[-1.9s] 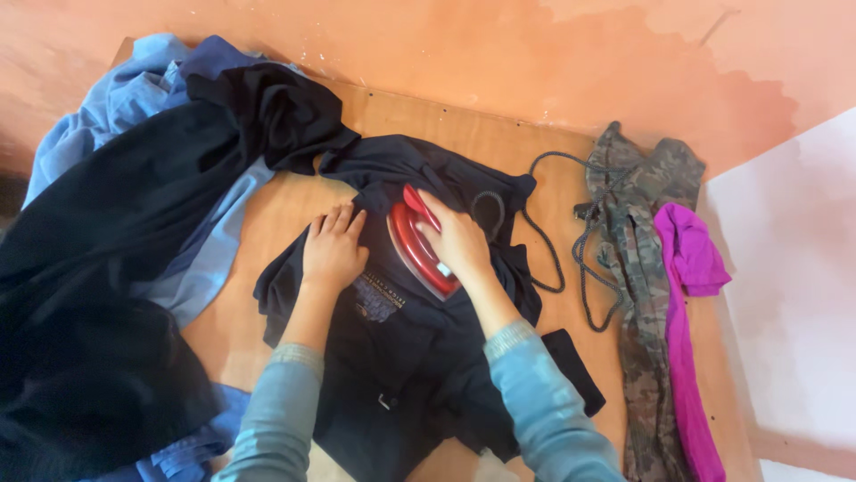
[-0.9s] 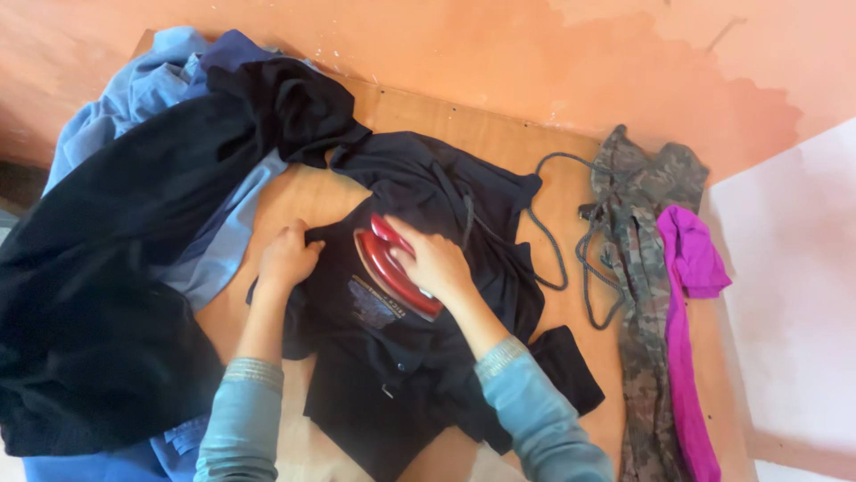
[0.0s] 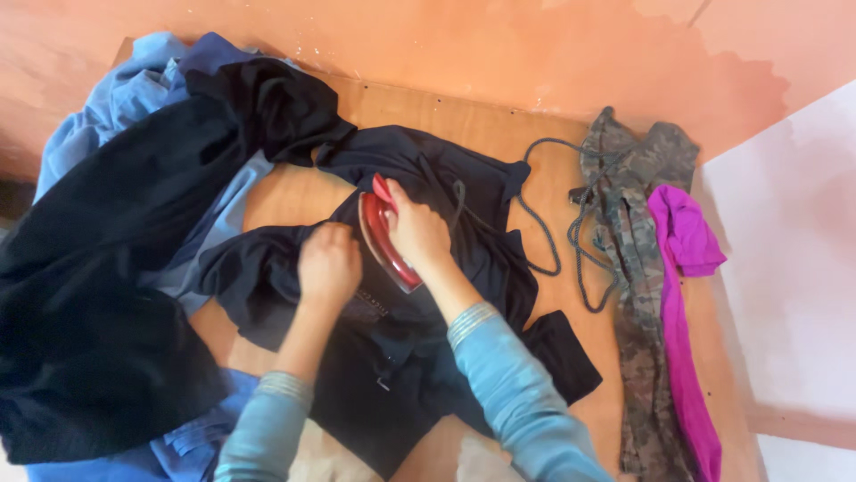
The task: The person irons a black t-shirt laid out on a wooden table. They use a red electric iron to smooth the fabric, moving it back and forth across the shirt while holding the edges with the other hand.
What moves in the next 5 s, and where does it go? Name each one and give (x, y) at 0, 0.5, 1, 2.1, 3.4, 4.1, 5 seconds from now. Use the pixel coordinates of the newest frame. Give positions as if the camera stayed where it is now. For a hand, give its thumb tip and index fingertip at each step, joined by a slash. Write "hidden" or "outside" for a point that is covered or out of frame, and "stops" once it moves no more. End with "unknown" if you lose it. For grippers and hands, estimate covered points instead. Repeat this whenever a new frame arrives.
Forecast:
red electric iron: (388, 234) (421, 255) (436, 247) (364, 247) (449, 263) (400, 316) (381, 315)
black t-shirt with chest print: (401, 301) (400, 305) (400, 297) (402, 293) (423, 305) stops
left hand: (355, 244)/(348, 230) (375, 282)/(358, 241) (390, 247)/(379, 205) (322, 268)/(301, 224) (428, 319)/(398, 279) (443, 369)/(430, 349) (417, 379)/(409, 377)
right hand: (386, 211)/(388, 178) (423, 233)/(426, 198) (440, 230)/(441, 193) (358, 224)/(355, 187) (447, 244)/(445, 207) (403, 299)/(388, 261) (381, 301)/(367, 264)

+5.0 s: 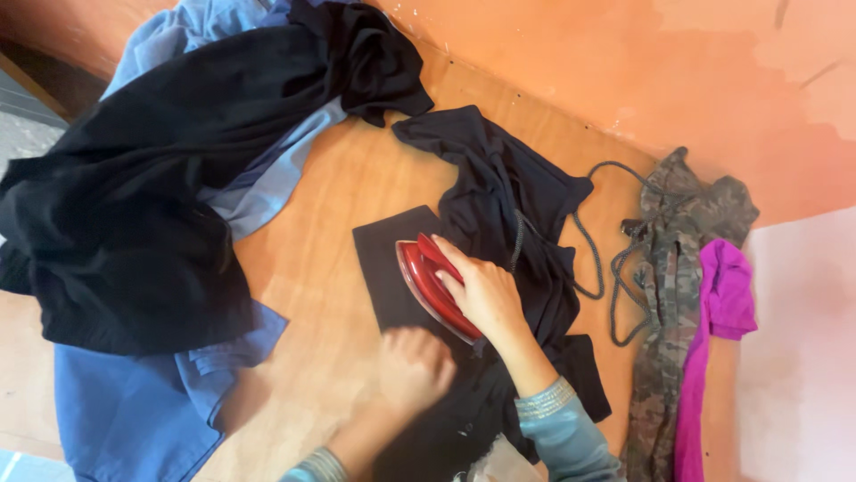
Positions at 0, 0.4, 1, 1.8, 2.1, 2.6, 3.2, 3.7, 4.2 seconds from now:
red electric iron: (436, 285) (424, 233) (425, 214) (407, 194) (404, 198) (409, 209) (428, 257) (427, 265) (410, 242)
black t-shirt with chest print: (475, 288) (475, 284) (471, 277) (471, 277) (471, 277) (471, 277) (470, 275) (470, 263) (470, 263)
left hand: (446, 356)/(440, 352) (385, 217)/(385, 177) (389, 204)/(387, 160) (384, 191)/(359, 144) (381, 193)/(355, 144) (377, 187)/(362, 145) (394, 169)/(388, 132) (423, 171)/(426, 142) (418, 158)/(426, 136)
right hand: (439, 272)/(437, 233) (426, 213)/(436, 175) (427, 192)/(441, 154) (407, 174)/(415, 136) (404, 175)/(412, 137) (412, 192)/(416, 152) (433, 240)/(440, 199) (433, 250)/(447, 211) (414, 227)/(424, 187)

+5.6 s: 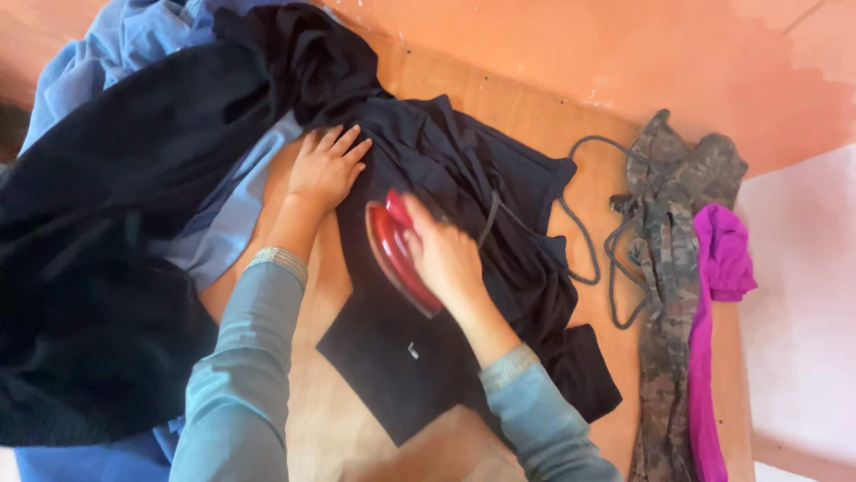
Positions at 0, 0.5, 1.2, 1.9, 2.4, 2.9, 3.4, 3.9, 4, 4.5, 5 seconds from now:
red electric iron: (401, 254) (408, 272) (442, 272) (415, 245) (369, 261) (367, 282) (365, 300) (427, 273) (429, 264) (450, 254) (466, 255)
left hand: (362, 166)/(367, 141) (372, 172)/(375, 142) (386, 184)/(395, 156) (331, 266)/(313, 256) (293, 276)/(279, 237) (292, 271)/(267, 225) (291, 272)/(275, 231) (336, 269)/(328, 232) (384, 263)/(367, 228) (389, 249)/(385, 211) (411, 270)/(397, 230)
right hand: (409, 234)/(410, 194) (415, 254)/(409, 213) (447, 253)/(442, 213) (419, 227)/(412, 185) (373, 246)/(345, 211) (372, 266)/(335, 237) (372, 283)/(332, 263) (431, 249)/(419, 215) (432, 239)/(425, 205) (457, 232)/(453, 195) (471, 234)/(467, 200)

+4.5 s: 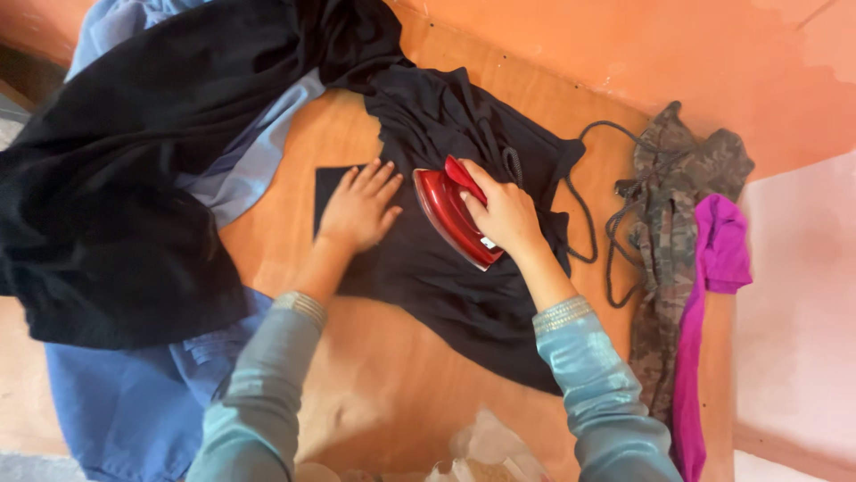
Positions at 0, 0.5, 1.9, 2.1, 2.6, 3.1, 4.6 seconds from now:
red electric iron: (455, 214) (470, 218) (470, 180) (464, 171) (436, 212) (422, 208) (441, 201)
black t-shirt with chest print: (455, 225) (447, 225) (426, 201) (422, 197) (424, 197) (418, 198) (432, 183)
left hand: (397, 211)/(396, 174) (417, 229)/(406, 190) (385, 207)/(373, 168) (371, 200)/(365, 159) (342, 186)/(354, 149) (343, 171)/(353, 133) (387, 205)/(377, 130)
right hand: (463, 193)/(462, 158) (476, 197)/(475, 165) (474, 150)/(484, 115) (464, 146)/(476, 110) (439, 202)/(431, 167) (433, 193)/(419, 156) (455, 185)/(439, 147)

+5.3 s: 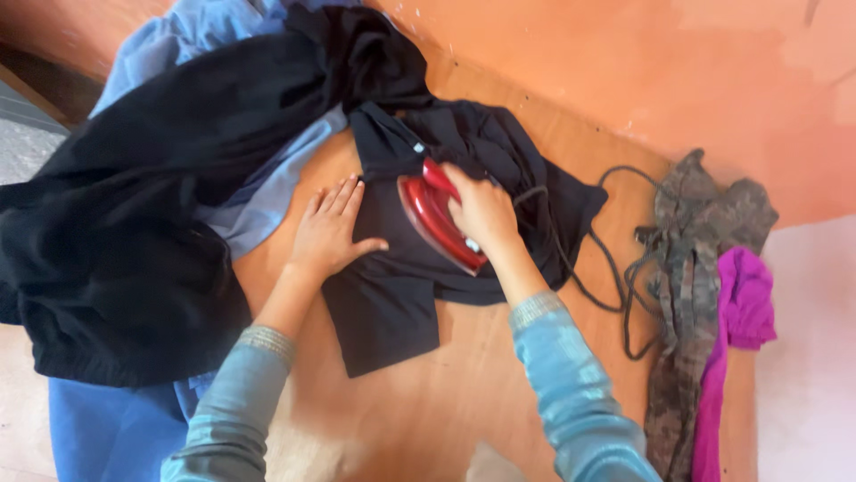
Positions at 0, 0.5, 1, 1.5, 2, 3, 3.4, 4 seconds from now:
red electric iron: (440, 218) (454, 226) (435, 217) (448, 205) (491, 241) (464, 190) (451, 211) (412, 213)
black t-shirt with chest print: (444, 225) (443, 223) (441, 219) (441, 212) (450, 219) (470, 201) (472, 200) (484, 204)
left hand: (384, 242)/(353, 181) (332, 197)/(325, 189) (432, 304)/(439, 276) (431, 318)/(425, 304) (413, 283)/(378, 216) (399, 246)/(380, 186) (382, 259)/(366, 182) (385, 268)/(341, 203)
right hand: (452, 198)/(442, 164) (465, 208)/(455, 174) (451, 203)/(440, 167) (460, 191)/(450, 156) (504, 229)/(500, 198) (479, 174)/(478, 144) (456, 188)/(459, 164) (412, 176)/(430, 157)

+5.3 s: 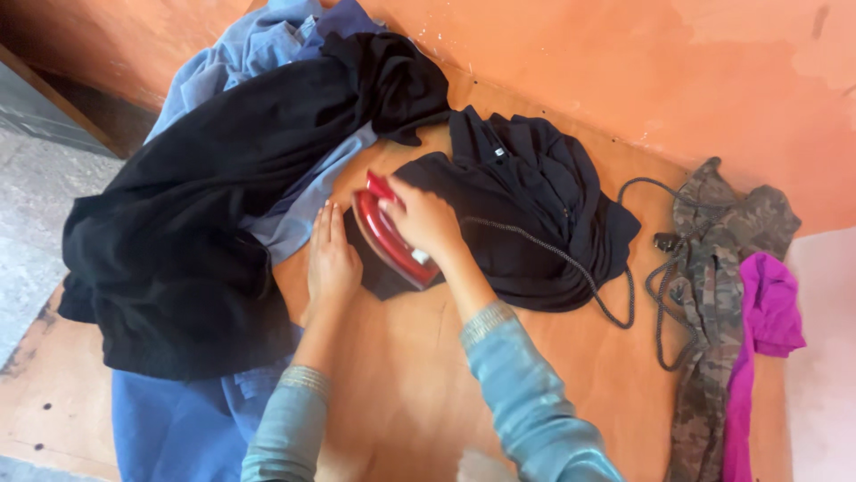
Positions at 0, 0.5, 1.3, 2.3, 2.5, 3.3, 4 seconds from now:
red electric iron: (392, 234) (384, 250) (391, 253) (500, 232) (524, 248) (536, 248) (473, 225)
left hand: (341, 246)/(333, 204) (317, 247)/(298, 195) (332, 241)/(335, 202) (444, 237)/(414, 195) (442, 237)/(414, 196) (433, 245)/(400, 206) (429, 255)/(394, 219)
right hand: (383, 203)/(388, 176) (371, 223)/(365, 196) (391, 222)/(398, 196) (507, 206)/(522, 182) (533, 220)/(549, 199) (540, 226)/(555, 204) (471, 200)/(482, 176)

